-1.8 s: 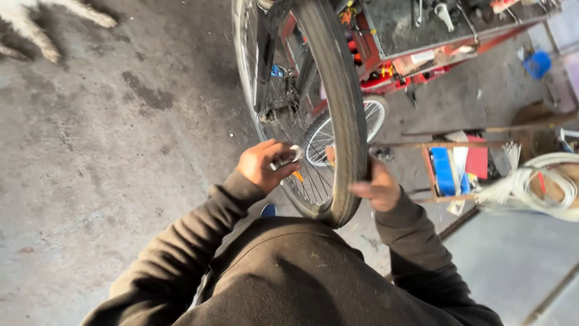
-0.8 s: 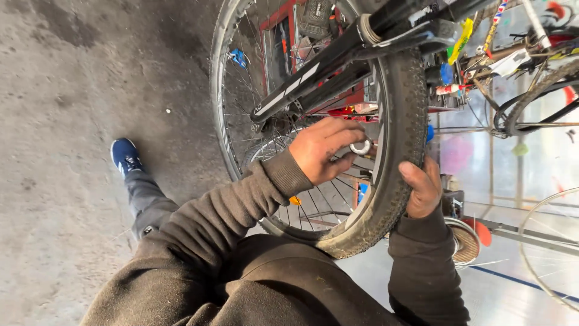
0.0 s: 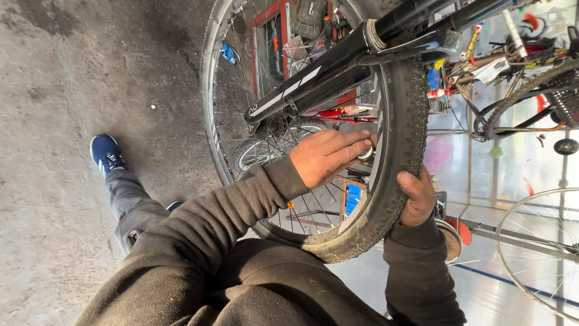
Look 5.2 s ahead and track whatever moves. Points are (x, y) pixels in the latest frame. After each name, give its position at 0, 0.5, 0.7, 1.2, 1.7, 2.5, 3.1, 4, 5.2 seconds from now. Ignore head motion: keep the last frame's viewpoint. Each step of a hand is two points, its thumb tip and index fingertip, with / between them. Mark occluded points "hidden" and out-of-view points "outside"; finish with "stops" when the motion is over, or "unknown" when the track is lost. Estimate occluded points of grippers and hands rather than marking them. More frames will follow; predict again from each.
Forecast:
round silver spoke wrench: (365, 151) (365, 156) (363, 161) (360, 161) (355, 154) (352, 142) (353, 140) (356, 129) (360, 154)
left hand: (360, 159)/(370, 141) (368, 149)/(372, 140) (360, 167)/(372, 150) (357, 154)/(366, 147) (359, 170)/(368, 143) (358, 148)/(365, 133) (352, 149)/(361, 129) (359, 146)/(357, 115) (358, 164)/(368, 144)
right hand: (404, 179)/(393, 145) (403, 183)/(396, 150) (400, 185)/(393, 152) (397, 181)/(397, 149) (397, 173)/(404, 119) (392, 166)/(380, 151) (388, 169)/(377, 145) (382, 180)/(362, 148) (385, 187)/(371, 156)

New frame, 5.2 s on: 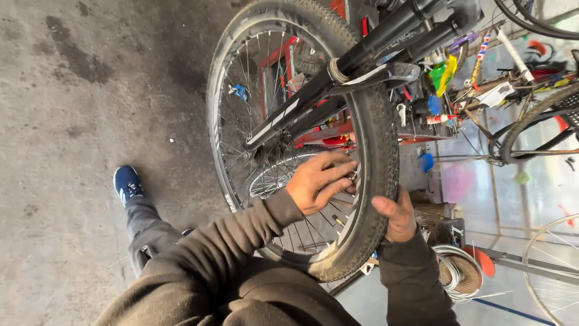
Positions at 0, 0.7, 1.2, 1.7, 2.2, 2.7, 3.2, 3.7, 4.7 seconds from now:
round silver spoke wrench: (350, 174) (343, 160) (353, 156) (349, 162) (339, 158) (346, 156) (352, 166) (347, 172) (351, 160)
left hand: (349, 183)/(357, 165) (346, 171)/(345, 146) (351, 164)/(357, 150) (343, 157)/(350, 147) (347, 171)/(342, 144) (348, 166)/(346, 152) (353, 161)/(360, 157) (348, 164)/(357, 158) (349, 171)/(358, 154)
right hand: (376, 204)/(362, 176) (379, 195)/(371, 167) (380, 201)/(376, 157) (375, 206)/(364, 176) (375, 217)/(373, 189) (380, 209)/(389, 171) (367, 204)/(362, 175) (356, 213)/(359, 178) (363, 195)/(363, 158)

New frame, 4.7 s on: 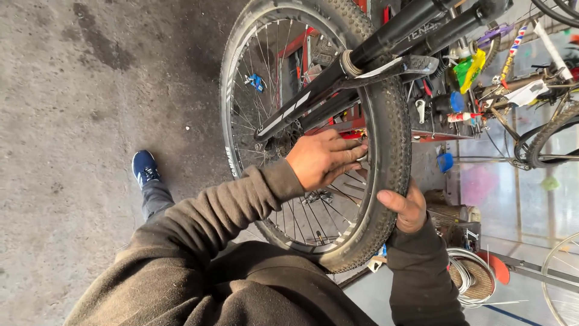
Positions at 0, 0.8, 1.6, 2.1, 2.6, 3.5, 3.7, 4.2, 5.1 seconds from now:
round silver spoke wrench: (361, 155) (356, 164) (349, 166) (359, 154) (357, 161) (341, 167) (340, 161) (343, 149) (342, 163)
left hand: (359, 166)/(368, 149) (357, 170)/(364, 151) (351, 180)/(354, 153) (360, 167)/(365, 146) (355, 157)/(357, 150) (347, 189)/(350, 160) (347, 175)/(347, 150) (348, 163)/(351, 137) (341, 167)/(349, 154)
right hand: (371, 191)/(374, 153) (378, 198)/(386, 162) (365, 207)/(376, 178) (378, 217)/(378, 190) (373, 196)/(372, 169) (369, 175)/(374, 137) (358, 162)/(364, 130) (364, 182)/(358, 164) (366, 195)/(356, 169)

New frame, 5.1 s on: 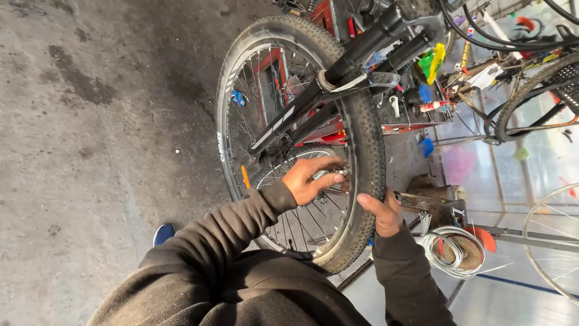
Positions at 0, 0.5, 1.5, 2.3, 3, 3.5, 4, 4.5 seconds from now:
bicycle front wheel with knobby tire: (291, 147) (290, 148) (305, 153) (295, 144) (293, 143) (296, 144) (290, 147) (293, 151)
round silver spoke wrench: (340, 174) (337, 172) (351, 162) (347, 157) (342, 160) (340, 147) (334, 153) (339, 163)
left hand: (340, 178)/(345, 164) (342, 187)/(343, 163) (342, 168)/(351, 156) (343, 156)/(346, 147) (346, 175)/(346, 150) (345, 161)/(343, 137) (335, 163)/(330, 154) (341, 165)/(342, 156)
right hand: (365, 200)/(353, 177) (369, 193)/(365, 170) (375, 187)/(362, 171) (364, 189)/(359, 166) (364, 194)/(364, 172) (346, 202)/(348, 172) (358, 185)/(355, 160) (357, 188)/(354, 160)

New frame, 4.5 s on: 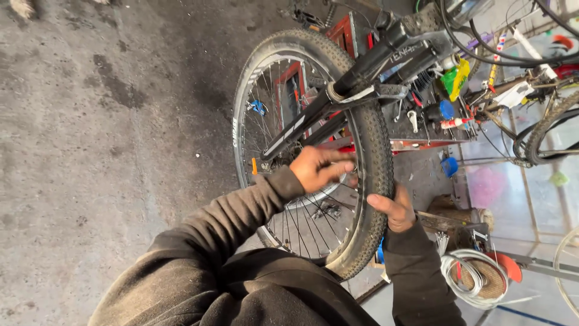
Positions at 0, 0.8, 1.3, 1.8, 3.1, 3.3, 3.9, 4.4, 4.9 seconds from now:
bicycle front wheel with knobby tire: (304, 155) (308, 150) (309, 140) (305, 149) (303, 145) (304, 143) (307, 155) (308, 151) (309, 150)
round silver spoke wrench: (348, 168) (350, 161) (349, 161) (348, 154) (351, 164) (351, 164) (352, 179) (352, 156) (357, 164)
left hand: (351, 170)/(352, 162) (351, 156)/(351, 154) (354, 171)/(353, 149) (350, 168)/(350, 147) (349, 171)/(355, 154) (348, 169)/(355, 155) (353, 192)/(354, 168) (356, 167)/(352, 145) (353, 171)/(358, 157)
right hand: (366, 194)/(365, 167) (375, 193)/(362, 167) (371, 161)/(375, 141) (365, 182)/(366, 161) (364, 189)/(363, 166) (361, 184)/(358, 168) (378, 185)/(379, 164) (375, 188)/(377, 163) (363, 196)/(368, 167)

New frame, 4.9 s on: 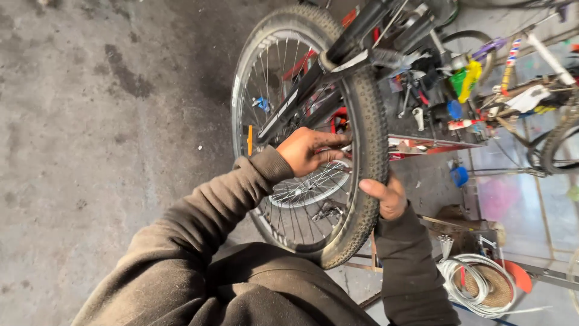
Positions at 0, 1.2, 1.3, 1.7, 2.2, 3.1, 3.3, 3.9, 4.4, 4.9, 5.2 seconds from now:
round silver spoke wrench: (346, 149) (344, 156) (346, 155) (342, 137) (347, 139) (345, 139) (343, 141) (343, 145) (346, 147) (338, 149) (337, 149)
left hand: (341, 156)/(347, 143) (347, 168)/(345, 147) (349, 168)/(349, 143) (345, 148)/(347, 119) (352, 156)/(355, 125) (341, 142)/(350, 134) (345, 134)/(351, 128) (346, 156)/(345, 134) (338, 154)/(345, 145) (340, 155)/(337, 145) (337, 154)/(336, 143)
right hand: (354, 187)/(361, 159) (387, 156)/(381, 138) (371, 162)/(362, 135) (377, 172)/(367, 142) (380, 178)/(371, 153) (359, 177)/(362, 145) (359, 179)/(366, 150) (372, 169)/(364, 149) (365, 172)/(372, 143) (352, 167)/(356, 142) (354, 172)/(359, 147)

